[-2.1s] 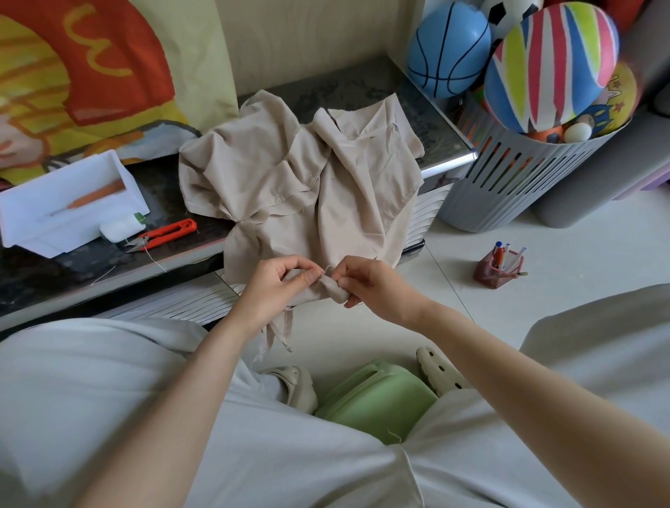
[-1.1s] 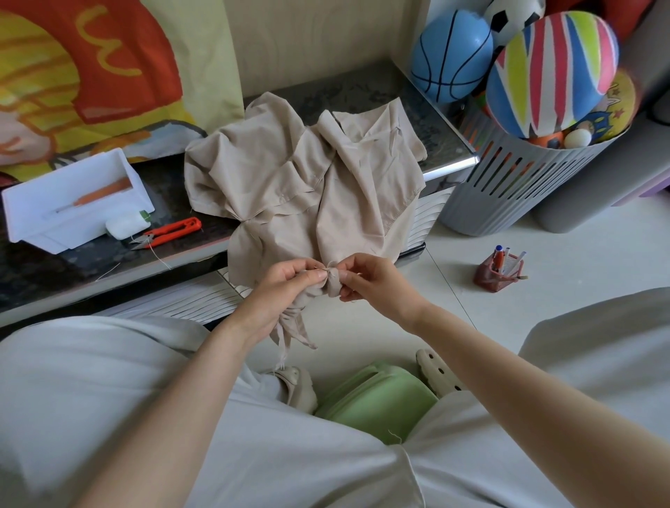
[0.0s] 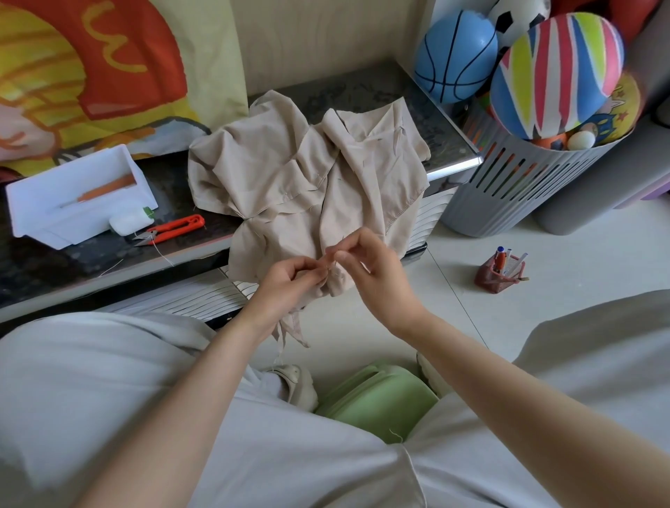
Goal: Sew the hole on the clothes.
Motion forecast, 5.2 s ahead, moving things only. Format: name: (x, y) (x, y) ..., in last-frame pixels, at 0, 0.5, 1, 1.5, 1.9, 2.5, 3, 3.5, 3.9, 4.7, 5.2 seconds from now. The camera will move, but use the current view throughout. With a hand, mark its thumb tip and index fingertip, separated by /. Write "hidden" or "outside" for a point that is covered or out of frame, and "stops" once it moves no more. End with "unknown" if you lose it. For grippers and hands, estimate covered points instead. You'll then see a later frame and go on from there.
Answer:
sewing needle with white thread: hidden (371, 264) (366, 309) (378, 319) (374, 263) (351, 259) (363, 259) (367, 254) (344, 273) (334, 276) (331, 270)
left hand: (327, 267)/(330, 272) (317, 258)/(320, 264) (316, 258)/(318, 263) (313, 258)/(317, 262) (320, 262)/(323, 267) (327, 271)/(329, 276) (324, 267)/(326, 275) (328, 270)/(329, 275) (323, 269)/(326, 270) (324, 271)/(326, 273) (334, 272)/(335, 273)
right hand: (336, 252)/(336, 256) (360, 276)/(361, 286) (365, 322)/(367, 321) (385, 344)/(382, 331) (366, 268)/(381, 278) (341, 265)/(348, 278) (349, 268)/(356, 276) (355, 264)/(356, 270) (357, 275)/(345, 279) (347, 282)/(345, 292) (341, 273)/(340, 281)

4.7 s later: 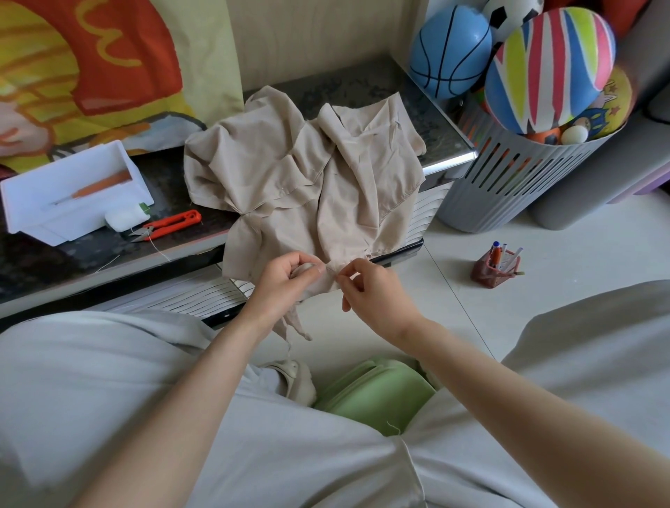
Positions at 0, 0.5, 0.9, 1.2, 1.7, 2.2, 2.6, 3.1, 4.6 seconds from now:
sewing needle with white thread: (331, 269) (329, 263) (329, 268) (331, 264) (369, 259) (368, 255) (360, 248) (392, 217) (380, 237)
left hand: (321, 265)/(323, 267) (331, 265)/(333, 266) (318, 258)/(323, 259) (322, 265)/(327, 267) (331, 269)/(334, 268) (330, 274)/(337, 273) (334, 276)/(339, 275) (323, 274)/(327, 273) (320, 272)/(325, 272)
right hand: (344, 276)/(342, 286) (339, 266)/(338, 274) (335, 275)/(333, 278) (337, 269)/(339, 266) (354, 250)/(350, 252) (340, 258)/(335, 289) (350, 260)/(346, 270) (392, 225)/(394, 232) (372, 253)/(372, 261)

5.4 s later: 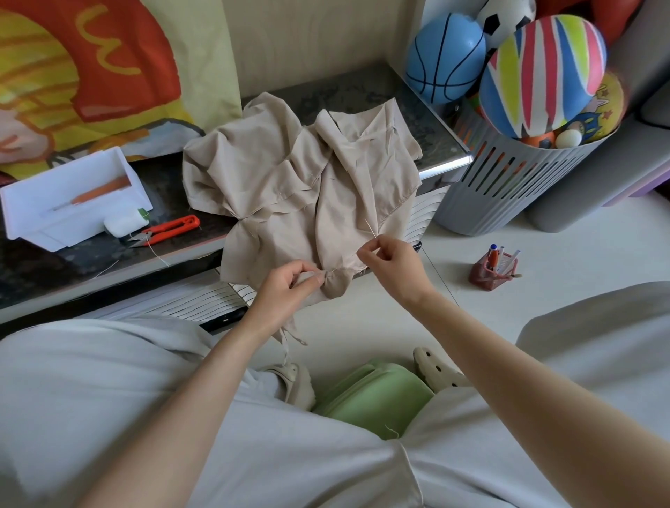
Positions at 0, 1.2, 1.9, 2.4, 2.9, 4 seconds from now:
sewing needle with white thread: (372, 230) (342, 270) (369, 259) (371, 257) (360, 248) hidden
left hand: (322, 276)/(326, 276) (321, 273)/(322, 280) (276, 279)/(284, 279) (295, 267)/(300, 277) (326, 271)/(325, 263) (297, 276)/(319, 277)
right hand: (364, 252)/(363, 258) (326, 278)/(329, 280) (360, 272)/(376, 281) (369, 264)/(376, 277) (356, 264)/(363, 276) (345, 255)/(358, 270)

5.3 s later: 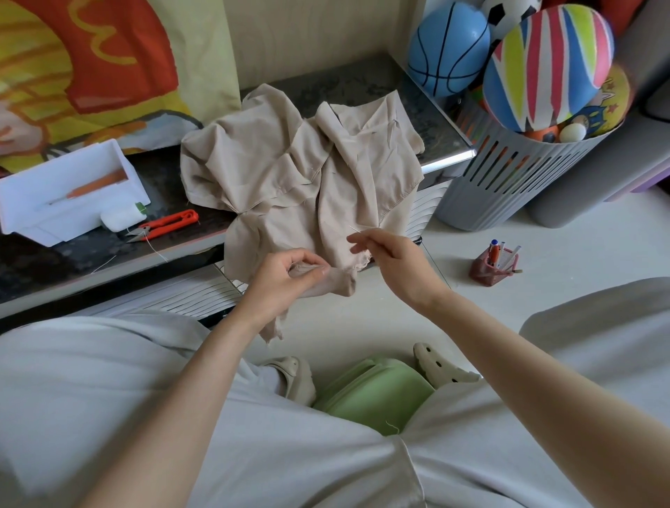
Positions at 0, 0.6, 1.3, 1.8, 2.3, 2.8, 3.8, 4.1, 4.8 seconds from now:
sewing needle with white thread: (353, 242) (341, 271) (338, 269) (336, 268) (329, 272) (320, 266) (325, 265) (321, 259) (332, 236)
left hand: (332, 269)/(330, 268) (315, 264)/(317, 265) (312, 262)/(316, 262) (311, 260)/(316, 261) (317, 264)/(321, 267) (322, 266)/(326, 270) (324, 270)/(327, 271) (321, 261)/(325, 265) (322, 254)/(325, 259)
right hand: (372, 240)/(348, 239) (351, 271)/(338, 275) (351, 268)/(337, 274) (347, 269)/(336, 276) (342, 272)/(333, 280) (337, 273)/(328, 280) (339, 266)/(333, 261) (335, 270)/(321, 255) (338, 236)/(342, 242)

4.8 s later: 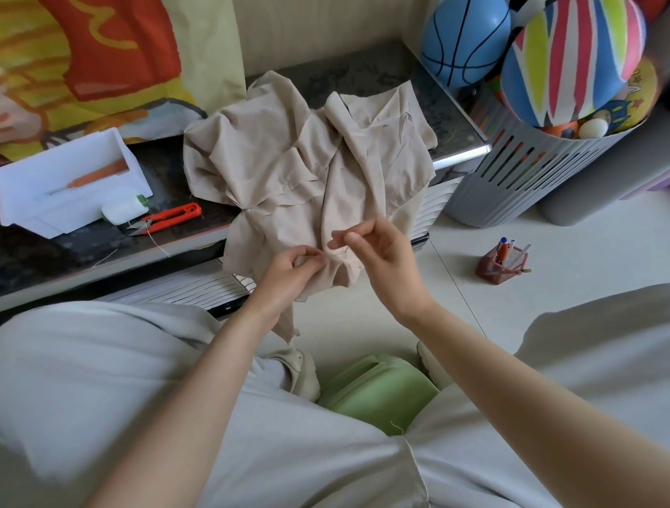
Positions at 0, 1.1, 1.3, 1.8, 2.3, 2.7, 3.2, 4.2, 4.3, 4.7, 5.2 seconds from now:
sewing needle with white thread: (339, 236) (404, 313) (405, 298) (359, 236) (360, 242) (357, 247) (341, 266) (338, 260) (338, 259) (338, 261) (339, 268)
left hand: (328, 252)/(331, 258) (320, 244)/(324, 250) (322, 246)/(326, 253) (337, 261)/(340, 266) (342, 268)/(344, 269) (332, 260)/(334, 264) (327, 253)/(327, 256) (336, 258)/(338, 263) (337, 258)/(336, 261) (336, 260)/(337, 263) (325, 257)/(326, 261)
right hand: (346, 236)/(350, 243) (417, 319)/(405, 328) (414, 304)/(402, 311) (364, 245)/(351, 249) (367, 250)/(356, 257) (369, 253)/(349, 250) (354, 271)/(353, 277) (342, 262)/(345, 269) (343, 261)/(347, 270) (341, 264)/(347, 274) (351, 273)/(353, 282)

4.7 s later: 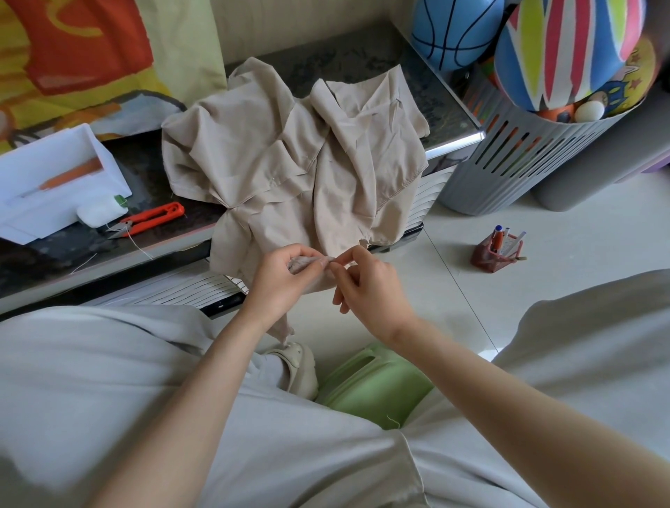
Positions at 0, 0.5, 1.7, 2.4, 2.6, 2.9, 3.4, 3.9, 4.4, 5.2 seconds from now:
sewing needle with white thread: (328, 260) (330, 266) (327, 260) (327, 260) (326, 256) (327, 260) (362, 238) (361, 222) (377, 262) (406, 252)
left hand: (326, 258)/(328, 261) (315, 255)/(316, 259) (323, 259)/(324, 263) (318, 251)/(320, 253) (321, 256)/(322, 255) (318, 253)/(320, 254) (333, 271)/(335, 272) (338, 276)/(340, 275) (325, 272)/(328, 273) (320, 265)/(325, 267)
right hand: (332, 263)/(338, 273) (342, 272)/(344, 281) (331, 259)/(335, 271) (333, 264)/(334, 264) (330, 265)/(330, 266) (334, 271)/(332, 268) (346, 245)/(336, 259) (356, 233)/(352, 241) (380, 267)/(375, 277) (389, 252)/(386, 265)

